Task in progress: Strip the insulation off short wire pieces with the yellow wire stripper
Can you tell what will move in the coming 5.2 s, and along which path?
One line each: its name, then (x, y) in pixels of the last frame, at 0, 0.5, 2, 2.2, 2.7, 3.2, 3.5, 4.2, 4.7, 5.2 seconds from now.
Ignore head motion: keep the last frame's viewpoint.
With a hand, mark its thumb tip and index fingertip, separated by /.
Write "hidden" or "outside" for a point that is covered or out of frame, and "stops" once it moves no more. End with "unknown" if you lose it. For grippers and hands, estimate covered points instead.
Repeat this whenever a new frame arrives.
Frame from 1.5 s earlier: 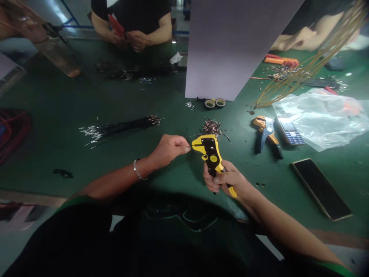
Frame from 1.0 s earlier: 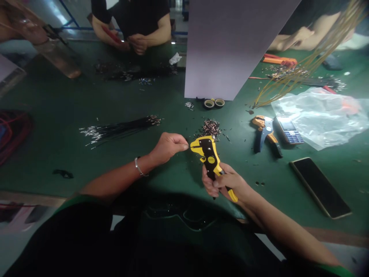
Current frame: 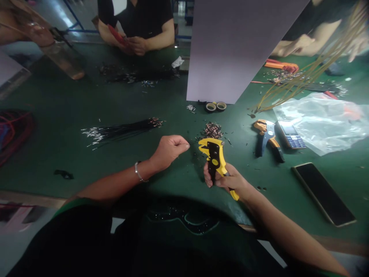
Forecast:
yellow and black wire stripper: (215, 160) (218, 160) (233, 158) (218, 165) (208, 162) (212, 160) (206, 164) (209, 164) (208, 164) (216, 160)
short black wire piece: (190, 145) (192, 145) (187, 141) (187, 141) (187, 144) (183, 152) (185, 151) (190, 150) (188, 149) (187, 147)
left hand: (188, 146)/(187, 149) (189, 147)/(189, 150) (187, 141)/(184, 142) (186, 141)/(184, 142) (186, 144)/(184, 144) (182, 152)/(181, 152) (184, 151)/(182, 152) (190, 150)/(187, 152) (188, 150)/(185, 151) (187, 148)/(185, 149)
right hand: (217, 185)/(208, 170) (215, 181)/(205, 166) (220, 167)/(219, 160) (209, 177)/(207, 170) (206, 177)/(201, 167) (204, 177)/(201, 167) (201, 183)/(199, 176) (203, 186)/(201, 173) (205, 187)/(201, 173) (207, 180)/(204, 166)

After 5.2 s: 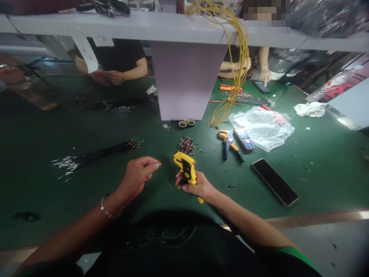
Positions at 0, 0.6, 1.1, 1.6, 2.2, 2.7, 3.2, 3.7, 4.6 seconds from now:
yellow and black wire stripper: (187, 171) (188, 174) (188, 176) (187, 180) stops
short black wire piece: (161, 164) (166, 165) (168, 166) (168, 170) stops
left hand: (161, 164)/(160, 166) (163, 165)/(165, 169) (165, 167)/(168, 170) (166, 170)/(168, 172) (166, 174)/(167, 175) (165, 175)/(168, 175) (164, 174)/(167, 176) stops
right hand: (181, 190)/(179, 178) (180, 191)/(177, 182) (184, 196)/(176, 189) (185, 201)/(175, 195) (185, 204)/(177, 199) (184, 203)/(180, 200) (182, 203)/(183, 203) (178, 202)/(183, 201) (181, 203)/(182, 200)

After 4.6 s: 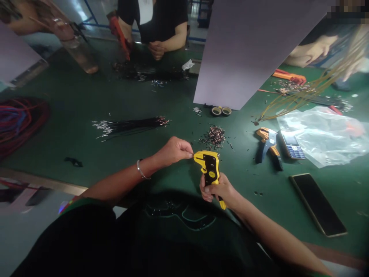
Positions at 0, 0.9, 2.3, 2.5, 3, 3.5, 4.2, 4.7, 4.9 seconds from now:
yellow and black wire stripper: (211, 172) (211, 169) (211, 165) (211, 167) (215, 165) (232, 158) (215, 157) (213, 156) (219, 151)
short black wire piece: (193, 155) (192, 153) (192, 153) (192, 153) (194, 153) (189, 146) (190, 147) stops
left hand: (191, 156)/(191, 158) (192, 154)/(191, 155) (191, 153)/(191, 156) (191, 153)/(190, 155) (192, 154)/(192, 156) (187, 146)/(186, 149) (188, 147)/(186, 150) stops
right hand: (203, 191)/(204, 188) (205, 189)/(206, 186) (209, 188)/(208, 183) (210, 188)/(209, 182) (214, 188)/(211, 181) (227, 179)/(225, 170) (210, 176)/(205, 166) (206, 174)/(203, 165) (208, 168)/(207, 159)

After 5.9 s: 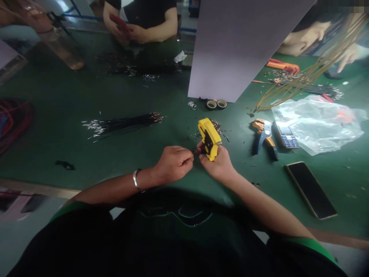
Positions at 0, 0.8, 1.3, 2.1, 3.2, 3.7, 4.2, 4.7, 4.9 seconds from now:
yellow and black wire stripper: (210, 140) (225, 129) (212, 138) (211, 142) (201, 146) (202, 146) (201, 143) (211, 136) (213, 136)
short black wire piece: (195, 156) (194, 150) (189, 140) (200, 143) hidden hidden hidden (199, 138) (196, 135)
left hand: (191, 157)/(190, 165) (189, 153)/(191, 160) (187, 141)/(187, 143) (197, 145)/(201, 150) (205, 150)/(205, 152) (205, 151)/(204, 151) (201, 148)/(203, 150) (196, 140)/(199, 140) (192, 135)/(194, 136)
right hand: (201, 157)/(199, 150) (212, 142)/(213, 137) (202, 157)/(202, 147) (202, 158)/(201, 155) (205, 154)/(205, 148) (204, 154)/(207, 154) (203, 153)/(207, 155) (203, 146)/(206, 147) (203, 150)/(204, 145)

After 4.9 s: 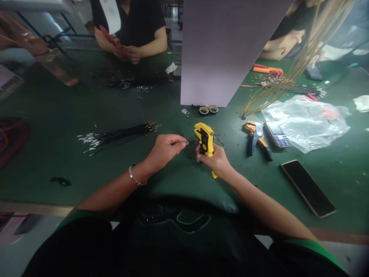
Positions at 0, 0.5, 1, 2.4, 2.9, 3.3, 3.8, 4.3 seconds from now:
yellow and black wire stripper: (206, 142) (210, 151) (211, 161) (211, 163) stops
short black wire piece: (190, 142) (188, 142) (189, 147) (191, 151) stops
left hand: (186, 143)/(188, 144) (184, 143)/(187, 143) (187, 148)/(190, 149) (187, 151)/(189, 155) stops
right hand: (198, 156)/(199, 152) (202, 170)/(199, 157) (207, 182)/(197, 169) (208, 185)/(199, 177) (207, 184)/(202, 180) (208, 185)/(205, 180) (207, 184)/(206, 181) (206, 185)/(207, 182)

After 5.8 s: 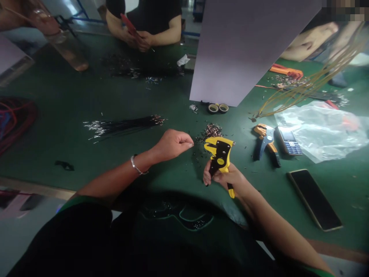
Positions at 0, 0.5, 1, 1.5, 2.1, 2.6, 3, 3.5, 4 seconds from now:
yellow and black wire stripper: (221, 159) (216, 164) (217, 165) (216, 166) (214, 166) (212, 165) (214, 163) stops
short black wire piece: (194, 143) (197, 146) (198, 149) (197, 150) (196, 150) (195, 149) stops
right hand: (216, 181)/(210, 170) (212, 187)/(206, 177) (210, 186)/(207, 180) (208, 184)/(210, 182) (208, 185)/(210, 182) (209, 185)/(208, 180) (211, 184)/(209, 178) (212, 184)/(210, 179) (214, 182)/(212, 175)

